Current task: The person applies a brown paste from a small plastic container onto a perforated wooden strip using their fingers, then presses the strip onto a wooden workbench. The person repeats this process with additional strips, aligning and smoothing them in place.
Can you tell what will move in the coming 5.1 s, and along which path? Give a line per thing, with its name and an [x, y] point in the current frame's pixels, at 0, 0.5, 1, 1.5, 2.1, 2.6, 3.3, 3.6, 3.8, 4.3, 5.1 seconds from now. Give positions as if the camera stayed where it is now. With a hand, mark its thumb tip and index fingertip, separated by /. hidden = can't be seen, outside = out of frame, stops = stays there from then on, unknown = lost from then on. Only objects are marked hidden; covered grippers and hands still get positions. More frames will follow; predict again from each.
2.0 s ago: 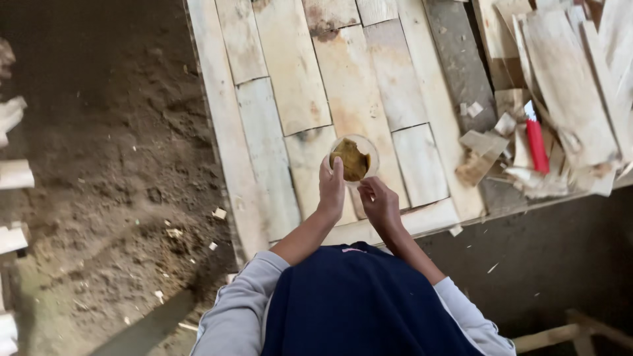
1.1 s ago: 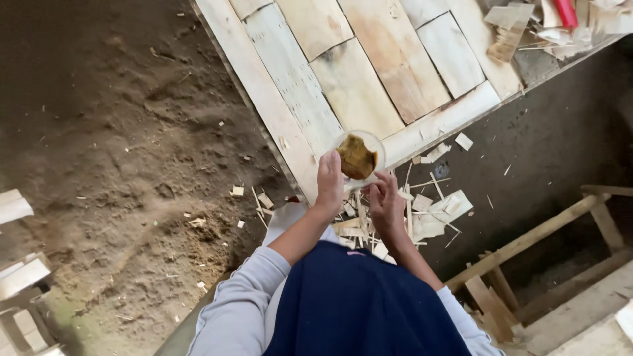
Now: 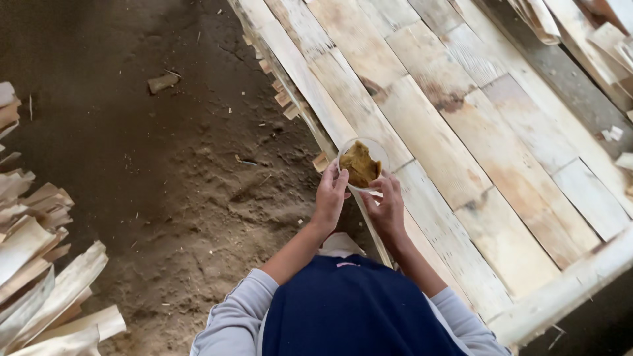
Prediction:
small clear plastic container with brown contents: [362, 164] [320, 97] [319, 41] [331, 48] [334, 47] [331, 43] outside outside outside outside outside
left hand: [347, 167]/[337, 159] [305, 84]/[296, 76] [304, 17]/[296, 20] [315, 19]/[314, 22] [318, 16]/[318, 17] outside outside outside outside outside outside
right hand: [360, 191]/[372, 185] [324, 104]/[328, 87] [315, 74]/[336, 46] [313, 72]/[335, 43] [312, 70]/[336, 46] [329, 20]/[336, 25] outside outside outside outside outside

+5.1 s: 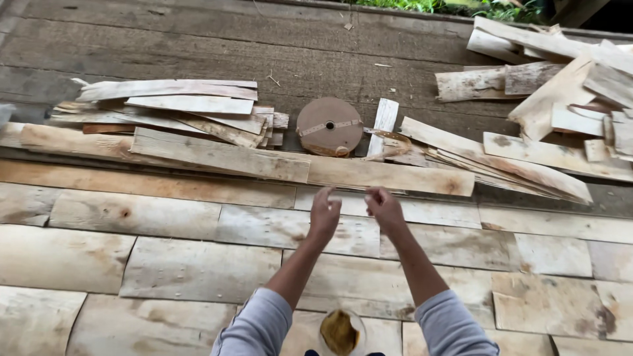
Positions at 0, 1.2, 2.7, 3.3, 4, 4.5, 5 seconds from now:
large roll of brown paper tape: [329, 127] [339, 115] outside outside outside outside outside
long perforated brown tape strip: hidden [390, 133] [367, 300] [404, 338] outside stops
left hand: [338, 200]/[335, 186] [316, 124]/[310, 117] outside outside outside outside outside
right hand: [366, 199]/[366, 193] [362, 134]/[372, 124] outside outside outside outside outside

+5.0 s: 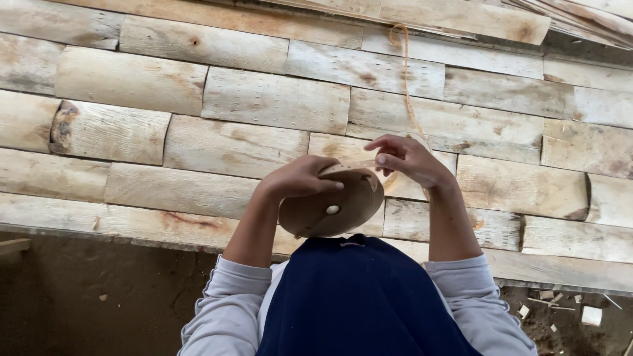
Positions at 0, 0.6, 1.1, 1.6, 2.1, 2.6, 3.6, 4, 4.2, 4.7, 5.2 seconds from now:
small clear plastic container with brown contents: [410, 154] [410, 154] [410, 154] [410, 154] [410, 154] [410, 154] [333, 195] [257, 206] [201, 211] [84, 201] [19, 143]
large roll of brown paper tape: [332, 205] [340, 204] [304, 131] [286, 135] [288, 138] [280, 132] stops
long perforated brown tape strip: [409, 111] [409, 111] [417, 124] [408, 112] [407, 115] [416, 182] [429, 206] [401, 228] [342, 255] [201, 247] [82, 194]
left hand: [339, 188]/[341, 179] [354, 181]/[350, 176] [275, 112]/[268, 112] [256, 134]/[246, 125] [256, 140]/[244, 135] [270, 129]/[256, 112] [313, 197]/[313, 197] [239, 212]/[241, 210] [183, 221]/[190, 217] [53, 219]/[66, 211] [1, 155]/[16, 153]
right hand: [375, 158]/[367, 147] [350, 156]/[347, 143] [346, 154]/[349, 149] [315, 150]/[319, 147] [313, 150]/[322, 147] [364, 147]/[368, 144] [352, 203]/[339, 192] [262, 214]/[257, 198] [190, 226]/[177, 218] [94, 206]/[84, 192] outside

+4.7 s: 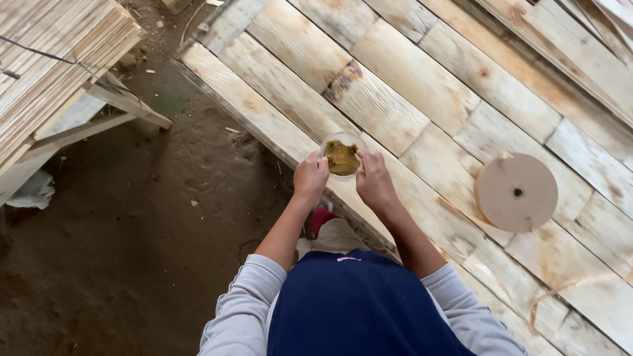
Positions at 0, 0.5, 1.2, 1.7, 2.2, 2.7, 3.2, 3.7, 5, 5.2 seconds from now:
small clear plastic container with brown contents: [343, 156] [314, 79] [312, 63] stops
long perforated brown tape strip: [490, 277] [402, 175] [335, 25] [325, 47] [327, 57] [315, 63] [330, 59] [297, 46] [257, 36] [244, 59]
left hand: [325, 160]/[322, 155] [298, 81]/[297, 82] [306, 32]/[326, 47] [280, 59]/[279, 71] [295, 70]/[293, 80] [294, 57]/[295, 69] [300, 69]/[296, 81] outside [252, 97]/[257, 99] [228, 70]/[233, 66]
right hand: [359, 169]/[357, 152] [307, 89]/[308, 79] [320, 15]/[310, 14] [375, 21]/[381, 30] [300, 90]/[296, 55] [337, 60]/[337, 61] [293, 94]/[303, 57] [296, 96]/[310, 70] [256, 8]/[257, 14] [240, 32]/[240, 41]

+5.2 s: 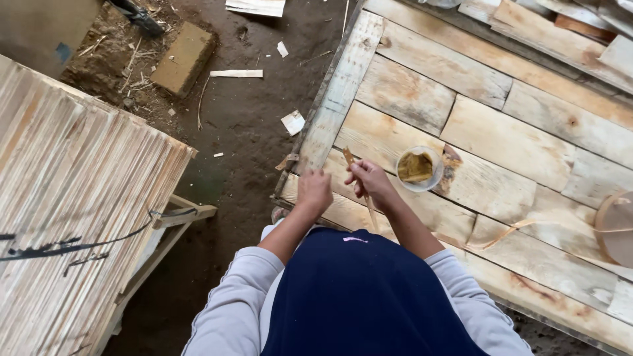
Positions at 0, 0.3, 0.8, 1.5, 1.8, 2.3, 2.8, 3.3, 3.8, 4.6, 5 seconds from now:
long perforated brown tape strip: [362, 188] [326, 194] [313, 206] [306, 213] [307, 214] [315, 219] [315, 220] [299, 187] [298, 174] [295, 180] [295, 181]
left hand: [327, 187]/[328, 181] [295, 184]/[299, 157] [297, 191]/[299, 159] [294, 191]/[307, 169] [294, 192]/[306, 173] [289, 195]/[306, 179] [288, 192]/[305, 179] [303, 185]/[312, 179] [291, 182]/[294, 178] [291, 183]/[284, 182] [286, 181]/[282, 182]
right hand: [351, 164]/[348, 168] [317, 169]/[314, 174] [308, 175]/[305, 180] [303, 177]/[299, 182] [300, 179]/[299, 185] [301, 181]/[297, 190] [304, 196]/[302, 199] [309, 152]/[307, 153] [313, 159]/[315, 158] [306, 169]/[311, 169] [312, 168]/[322, 171]

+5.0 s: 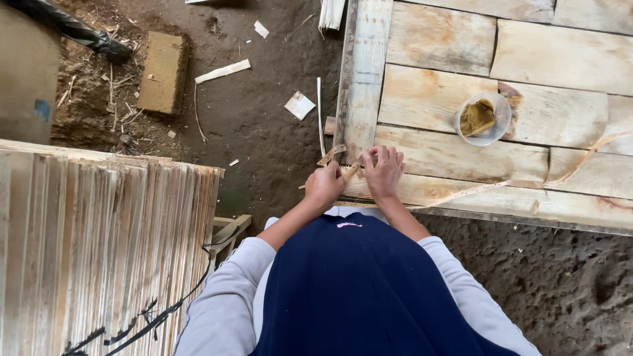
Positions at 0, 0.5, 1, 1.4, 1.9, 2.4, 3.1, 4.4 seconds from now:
long perforated brown tape strip: [349, 174] [349, 173] [352, 174] [346, 205] [340, 162] [374, 117] [435, 68] outside
left hand: [344, 178]/[339, 180] [349, 176]/[342, 177] [352, 194]/[350, 171] [346, 179]/[347, 174] [332, 156]/[337, 140] [366, 122]/[363, 91] [345, 58]/[337, 7] outside
right hand: [361, 155]/[373, 154] [344, 170]/[370, 154] [356, 172]/[368, 150] [370, 149]/[371, 141] [359, 126]/[359, 116] [371, 124]/[373, 117] [421, 43]/[421, 46] outside

